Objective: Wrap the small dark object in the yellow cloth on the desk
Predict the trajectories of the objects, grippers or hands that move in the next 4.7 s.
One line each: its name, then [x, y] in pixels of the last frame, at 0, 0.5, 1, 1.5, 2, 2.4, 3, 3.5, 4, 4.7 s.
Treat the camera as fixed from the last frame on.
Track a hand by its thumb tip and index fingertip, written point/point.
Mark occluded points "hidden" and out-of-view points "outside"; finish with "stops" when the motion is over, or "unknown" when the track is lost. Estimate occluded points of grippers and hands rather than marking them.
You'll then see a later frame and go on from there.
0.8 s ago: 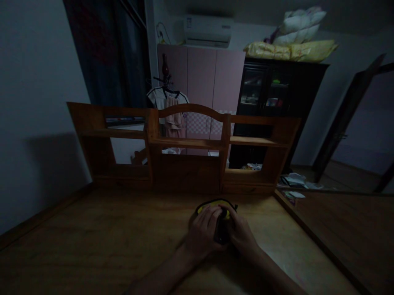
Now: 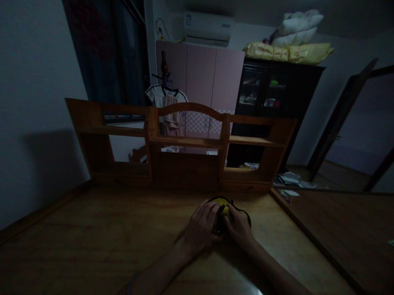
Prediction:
left hand: [220, 231]/[222, 207] [220, 231]/[222, 207] [221, 230]/[219, 205] [222, 229]/[218, 204] [222, 230]/[222, 207] [225, 233]/[223, 208] stops
right hand: [226, 215]/[223, 208] [224, 219]/[218, 206] [220, 214]/[216, 207] [223, 217]/[218, 217] [222, 217]/[217, 209] [225, 215]/[221, 211] [222, 214]/[216, 209] [223, 217]/[218, 212] [225, 217]/[220, 213] [224, 217]/[219, 204]

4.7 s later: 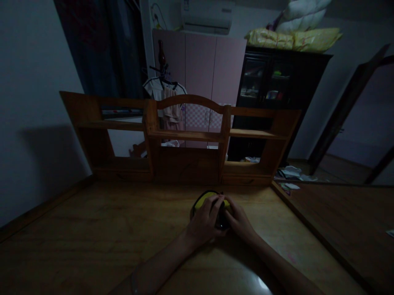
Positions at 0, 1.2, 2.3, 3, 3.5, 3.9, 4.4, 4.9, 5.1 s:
yellow cloth with black trim: [219, 201] [226, 204] [226, 202] stops
right hand: [225, 210]/[220, 197] [225, 210]/[220, 198] [228, 203]/[221, 202] [226, 209]/[221, 198] [226, 208]/[222, 198] [227, 208]/[223, 198] [227, 207]/[224, 205] stops

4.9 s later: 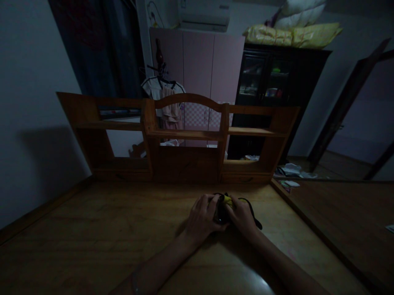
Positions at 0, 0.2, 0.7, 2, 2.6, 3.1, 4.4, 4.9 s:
yellow cloth with black trim: [228, 202] [228, 200] [226, 200] [227, 202] [222, 197] [222, 197] [213, 201] [225, 205]
left hand: [227, 222]/[220, 196] [225, 220]/[217, 194] [225, 217]/[213, 192] [228, 227]/[222, 198] [229, 230]/[223, 198] [230, 231]/[225, 197] [220, 219]/[222, 192] [227, 227]/[224, 197]

